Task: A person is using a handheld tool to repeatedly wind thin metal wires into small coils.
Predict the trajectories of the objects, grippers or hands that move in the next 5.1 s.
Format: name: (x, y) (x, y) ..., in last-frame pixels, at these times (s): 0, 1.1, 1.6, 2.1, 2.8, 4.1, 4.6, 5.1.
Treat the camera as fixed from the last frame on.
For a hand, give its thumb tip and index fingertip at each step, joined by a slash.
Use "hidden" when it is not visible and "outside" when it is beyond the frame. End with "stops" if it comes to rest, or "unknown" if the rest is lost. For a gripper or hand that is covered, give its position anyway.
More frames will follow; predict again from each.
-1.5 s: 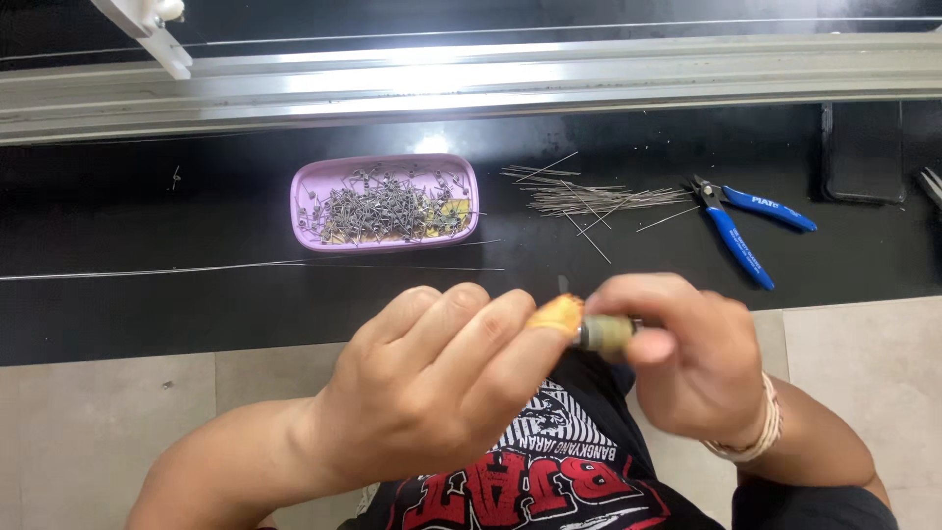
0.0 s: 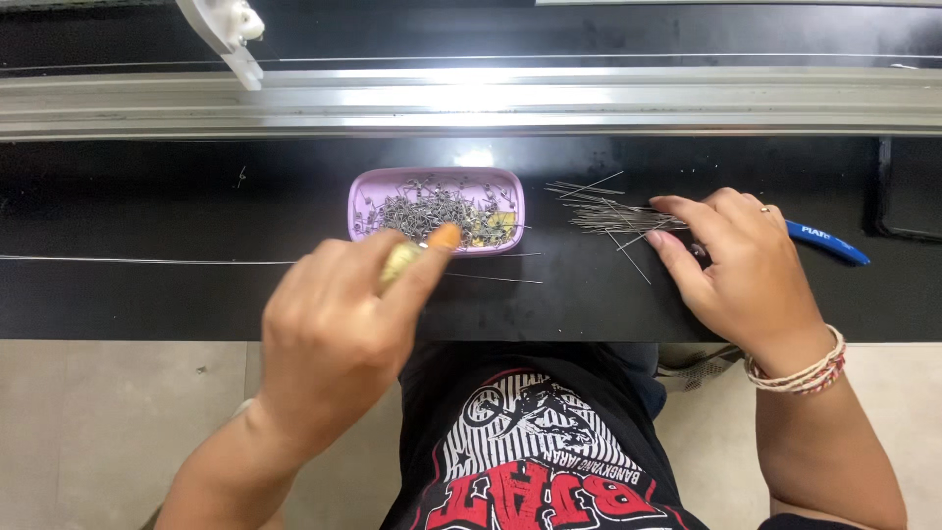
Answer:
wooden-handled tool with metal pin: (397, 265) (525, 322) (543, 327) (598, 377) (606, 392) (593, 379) (578, 353) (573, 327)
yellowish winding tool with metal collar: (699, 252) (738, 248) (775, 252) (755, 282) (723, 332) (628, 382) (655, 365) (634, 340)
short thin metal wire: hidden hidden (651, 239) (636, 367) (627, 338) (600, 330) (595, 333) (578, 322)
left hand: (405, 254)/(452, 236) (559, 343)/(559, 271) (578, 355)/(584, 280) (623, 413)/(641, 344) (617, 404)/(630, 366) (599, 398)/(600, 347) (613, 351)/(607, 351) (595, 333)/(601, 323)
right hand: (655, 238)/(656, 206) (670, 210)/(668, 211) (689, 213)/(689, 217) (681, 287)/(651, 320) (676, 329)/(683, 319) (636, 399)/(638, 398) (659, 406)/(636, 357) (676, 378)/(633, 348)

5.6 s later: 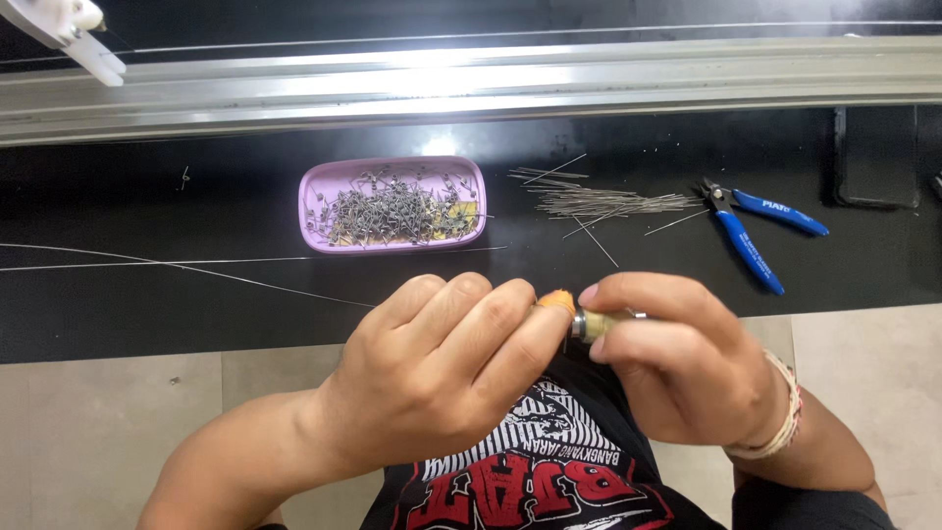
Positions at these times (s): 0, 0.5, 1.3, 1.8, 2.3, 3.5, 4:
wooden-handled tool with metal pin: (536, 317) (493, 296) (413, 280) (510, 345) (556, 368) (542, 353) (523, 347)
yellowish winding tool with metal collar: (595, 325) (670, 251) (696, 227) hidden hidden (591, 339) (601, 340)
short thin metal wire: (523, 300) (502, 289) hidden hidden hidden hidden hidden
short thin metal wire: hidden hidden hidden (622, 285) (605, 326) (564, 296) (544, 311)
left hand: (547, 317)/(554, 304) (491, 313)/(477, 282) (418, 289)/(416, 237) (546, 372)/(556, 290) (589, 403)/(605, 337) (559, 371)/(556, 325) (553, 358)/(564, 326)
right hand: (614, 349)/(609, 334) (668, 259)/(656, 229) (645, 194)/(639, 193) (656, 214)/(654, 225) (647, 254)/(617, 280) (612, 376)/(610, 336) (646, 342)/(617, 366)

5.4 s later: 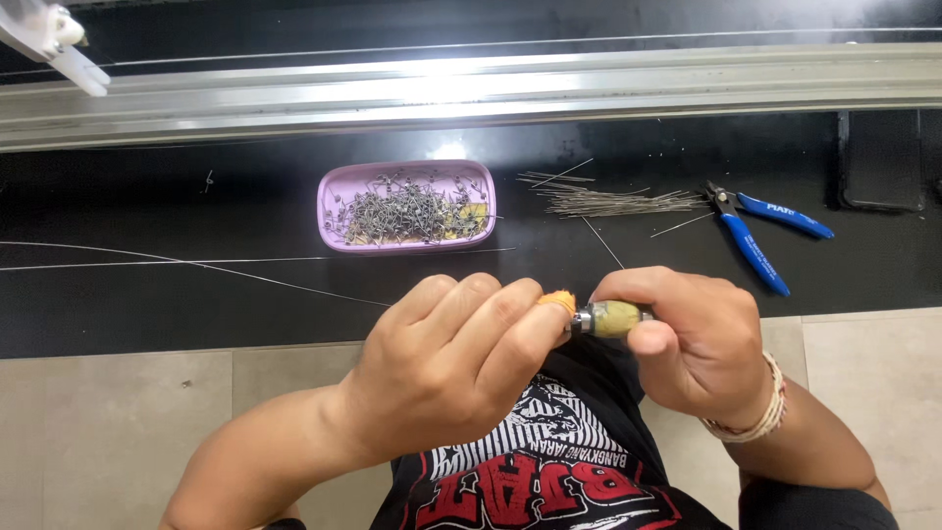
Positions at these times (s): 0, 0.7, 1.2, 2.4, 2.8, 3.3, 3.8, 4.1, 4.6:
wooden-handled tool with metal pin: (562, 327) (319, 262) (430, 314) (577, 372) (569, 364) (554, 342) (554, 328) (567, 328) (572, 334)
yellowish winding tool with metal collar: (612, 318) (673, 220) (715, 225) (683, 336) (624, 356) (630, 349) (622, 337) (601, 327) (620, 328)
short thin metal wire: hidden hidden hidden (592, 319) (584, 308) (570, 323) (576, 339) (579, 348) hidden
left hand: (557, 322)/(555, 305) (305, 261)/(372, 217) (466, 325)/(454, 261) (585, 385)/(589, 344) (580, 375)/(578, 337) (588, 339)/(580, 340) (572, 334)/(580, 319) (557, 327)/(563, 306) (568, 324)/(561, 313)
right hand: (637, 338)/(597, 296) (637, 219)/(634, 193) (661, 194)/(657, 194) (660, 345)/(702, 339) (633, 382)/(633, 333) (680, 360)/(627, 352) (667, 340)/(607, 325) (639, 357)/(609, 336) (644, 348)/(609, 307)

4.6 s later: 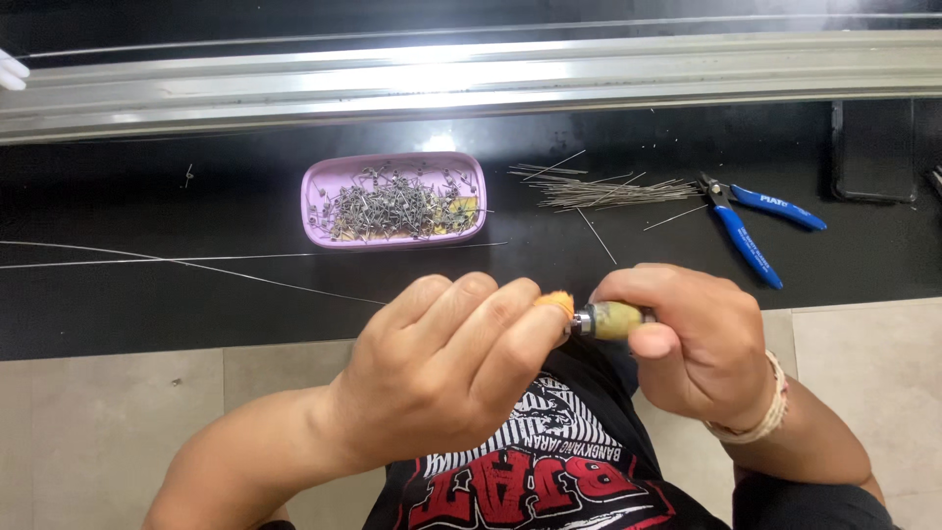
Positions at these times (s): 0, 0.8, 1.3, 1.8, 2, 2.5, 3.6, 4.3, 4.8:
wooden-handled tool with metal pin: (562, 327) (306, 251) (405, 281) (470, 307) (480, 309) (495, 321) (562, 368) (550, 375) (552, 343)
yellowish winding tool with metal collar: (612, 319) (670, 212) (678, 213) (691, 207) (672, 209) hidden (660, 336) (608, 372) (605, 339)
short thin metal wire: hidden hidden hidden hidden hidden (608, 222) (576, 309) (573, 370) hidden
left hand: (559, 316)/(551, 305) (292, 256)/(364, 198) (416, 286)/(416, 235) (497, 322)/(499, 254) (507, 324)/(513, 258) (534, 340)/(535, 265) (572, 380)/(577, 335) (568, 394)/(567, 338) (536, 343)/(547, 323)
right hand: (636, 340)/(601, 298) (637, 204)/(630, 191) (642, 193)/(635, 195) (650, 188)/(648, 182) (637, 194)/(634, 193) (652, 182)/(647, 195) (659, 359)/(694, 348) (622, 406)/(622, 361) (621, 377)/(597, 369)

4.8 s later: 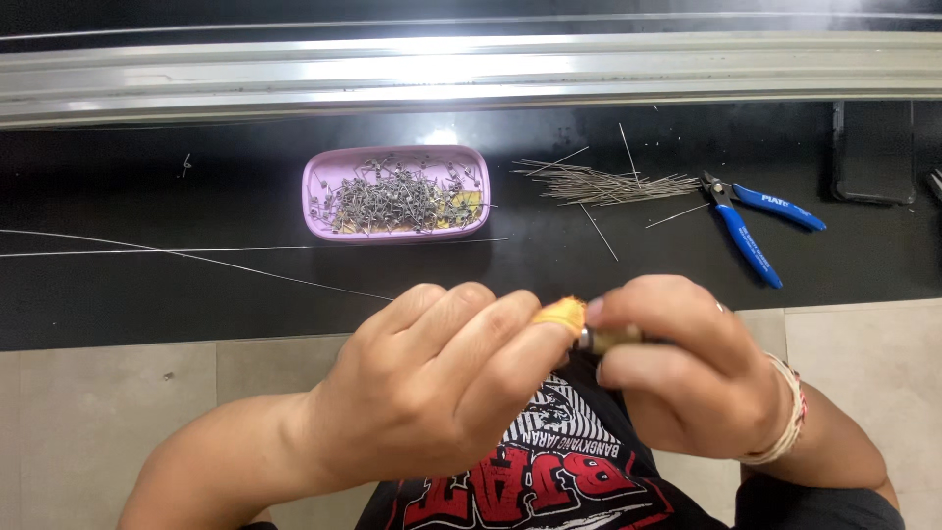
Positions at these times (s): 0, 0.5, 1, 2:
yellowish winding tool with metal collar: (611, 339) (597, 328) (619, 329) (658, 205)
left hand: (546, 342)/(557, 322) (549, 331)/(555, 308) (558, 333)/(557, 316) (389, 252)/(396, 200)
right hand: (628, 377)/(603, 368) (638, 355)/(607, 332) (642, 352)/(605, 304) (625, 193)/(622, 195)

